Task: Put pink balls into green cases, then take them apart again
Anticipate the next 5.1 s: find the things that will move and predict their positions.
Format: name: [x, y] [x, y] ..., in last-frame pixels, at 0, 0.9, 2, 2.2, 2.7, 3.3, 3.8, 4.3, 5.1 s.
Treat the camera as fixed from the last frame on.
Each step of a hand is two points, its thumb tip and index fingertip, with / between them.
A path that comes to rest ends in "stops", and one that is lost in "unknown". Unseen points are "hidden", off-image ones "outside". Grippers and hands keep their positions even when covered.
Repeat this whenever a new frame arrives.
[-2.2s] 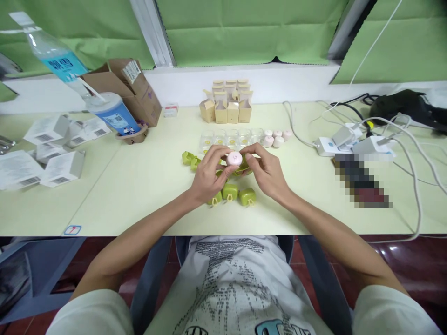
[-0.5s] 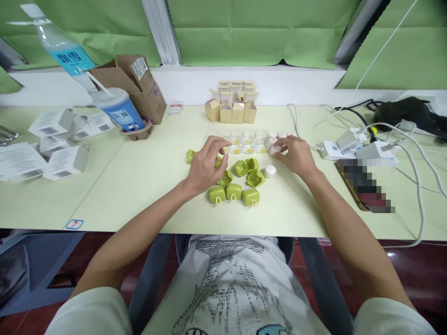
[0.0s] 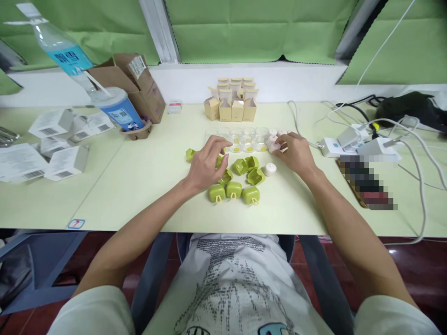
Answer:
pink ball: hidden hidden [239, 169] [240, 164] [232, 151] [283, 142] [285, 148] stops
green case: [251, 195] [252, 193] [230, 174] [253, 173] [251, 190] [259, 197] stops
left hand: [227, 155]/[232, 147] [228, 156]/[220, 164] [242, 171]/[242, 166] [243, 170]/[241, 160] [240, 162]/[231, 142] [235, 161]/[234, 138] [232, 161]/[237, 145] [233, 161]/[238, 145] [227, 154]/[230, 155]
right hand: [275, 151]/[274, 146] [248, 204]/[245, 193] [245, 169]/[232, 156] [245, 163]/[237, 154] [248, 205]/[242, 188] [276, 151]/[282, 142] [284, 153]/[287, 147] [283, 152]/[285, 146] [238, 184]/[230, 177]

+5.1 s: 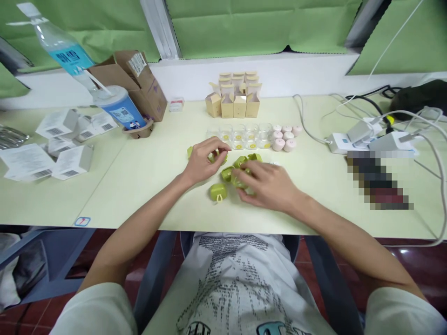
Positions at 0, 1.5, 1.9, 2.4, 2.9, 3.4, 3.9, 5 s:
pink ball: hidden [237, 152] [232, 146] [250, 153] [304, 139] [300, 137] stops
pale pink ball: [274, 167] [274, 167] [274, 167] [274, 167] [274, 167] [274, 167] [274, 167] [303, 144]
green case: [237, 181] [250, 158] [239, 190] [237, 195] stops
left hand: [228, 152]/[231, 153] [237, 157]/[237, 149] [237, 155]/[233, 142] [246, 165]/[244, 144] [216, 141]/[218, 132] [221, 145]/[224, 136] [224, 145]/[226, 138] [220, 148]/[226, 140]
right hand: [239, 182]/[232, 175] [245, 162]/[243, 152] [238, 200]/[230, 187] [251, 151]/[251, 143] [303, 144]/[306, 136] [297, 143]/[296, 135] [296, 142]/[298, 130] [298, 150]/[304, 127]

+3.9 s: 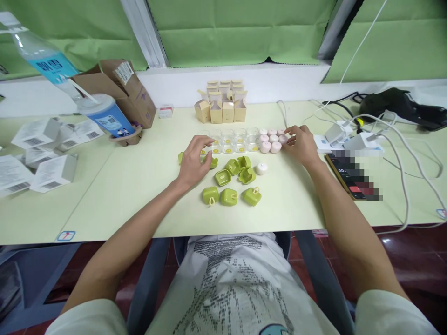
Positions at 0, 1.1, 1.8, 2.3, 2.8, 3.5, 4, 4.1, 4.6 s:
pale pink ball: [261, 168] [287, 146] stops
pale pink ball: hidden hidden hidden [215, 179] [239, 160] [229, 166] [241, 154] [264, 131] [279, 153]
green case: [210, 195] [210, 195] [210, 195] [210, 183] [228, 160] [220, 169] [220, 161] [215, 161] [214, 166]
left hand: [214, 150]/[215, 143] [210, 153]/[216, 145] [224, 183]/[224, 173] [214, 191]/[215, 173] [231, 160]/[230, 152] [223, 165]/[227, 153] [224, 163]/[227, 156] [221, 160]/[224, 157] [221, 163]/[223, 160]
right hand: [282, 144]/[282, 134] [283, 152]/[288, 131] [289, 141]/[293, 122] [226, 179]/[218, 168] [232, 168]/[228, 152] [226, 174]/[220, 162] [238, 158]/[237, 143] [260, 135]/[260, 122] [281, 157]/[278, 152]

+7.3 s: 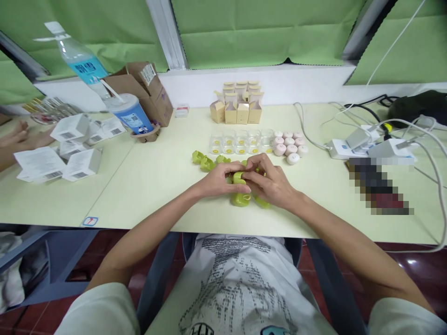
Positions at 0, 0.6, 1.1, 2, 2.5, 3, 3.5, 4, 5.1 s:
green case: [239, 178] [235, 166] [229, 153] [216, 182] stops
green case: [198, 157] [198, 157] [198, 157] [198, 157] [198, 157] [191, 155] [245, 172] [247, 172] [227, 163]
left hand: [253, 193]/[249, 182] [247, 171]/[247, 164] [242, 165]/[237, 142] [220, 185]/[219, 177] [215, 181]/[216, 174] [197, 160]/[194, 155] [251, 186]/[252, 151] [257, 187]/[258, 148] [234, 173]/[234, 150]
right hand: [245, 178]/[241, 178] [259, 173]/[261, 175] [296, 179]/[295, 182] [245, 198]/[243, 196] [259, 195]/[255, 196] [292, 169]/[283, 166] [251, 170]/[244, 174] [251, 173]/[249, 176] [284, 164]/[285, 161]

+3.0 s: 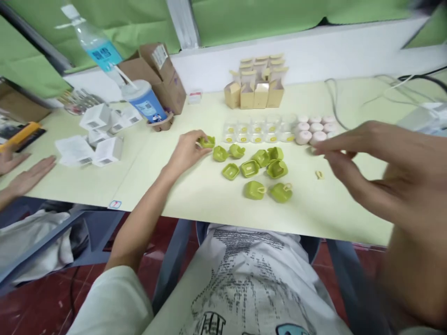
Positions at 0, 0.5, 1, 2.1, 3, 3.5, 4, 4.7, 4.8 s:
green case: [207, 142] [274, 162] [269, 163] [247, 151] [220, 177] stops
green case: [220, 154] [220, 154] [220, 154] [220, 154] [224, 154] [259, 159] [266, 156] [268, 163] [267, 159]
small yellow loop clip: hidden hidden hidden [311, 148] [345, 177] stops
left hand: [214, 148]/[211, 143] [274, 179]/[278, 137] [281, 181]/[285, 134] [254, 164]/[255, 136] [220, 159]/[223, 149] [254, 172]/[260, 140] [274, 173]/[272, 133] [271, 173]/[270, 148] [269, 173]/[268, 148]
right hand: [329, 160]/[318, 157] [274, 160]/[266, 165] [273, 164]/[271, 167] [317, 155]/[318, 150] [328, 147]/[335, 161] [267, 162]/[260, 167] [270, 156]/[267, 156] [268, 165]/[283, 156] [269, 166]/[286, 156]

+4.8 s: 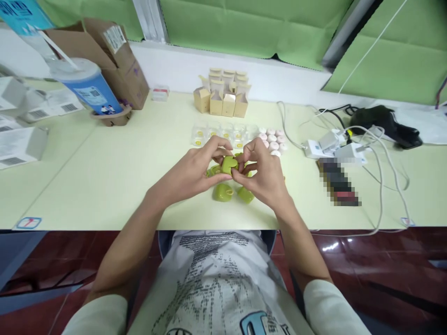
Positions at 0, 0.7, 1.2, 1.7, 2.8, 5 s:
green case: [229, 165] [228, 167] [229, 168] [178, 162] hidden [185, 170]
green case: [205, 156] [205, 156] [205, 156] [205, 156] [210, 149] [197, 161]
small yellow loop clip: hidden hidden hidden [297, 164] hidden [292, 181]
left hand: [231, 178]/[230, 155] [232, 178]/[226, 152] [238, 183]/[226, 152] [178, 168]/[182, 154] [209, 159]/[211, 147] [187, 161]/[192, 158]
right hand: [231, 172]/[245, 162] [230, 170]/[235, 161] [230, 173]/[239, 164] [300, 163]/[298, 161] [264, 153]/[262, 154] [280, 163]/[275, 169]

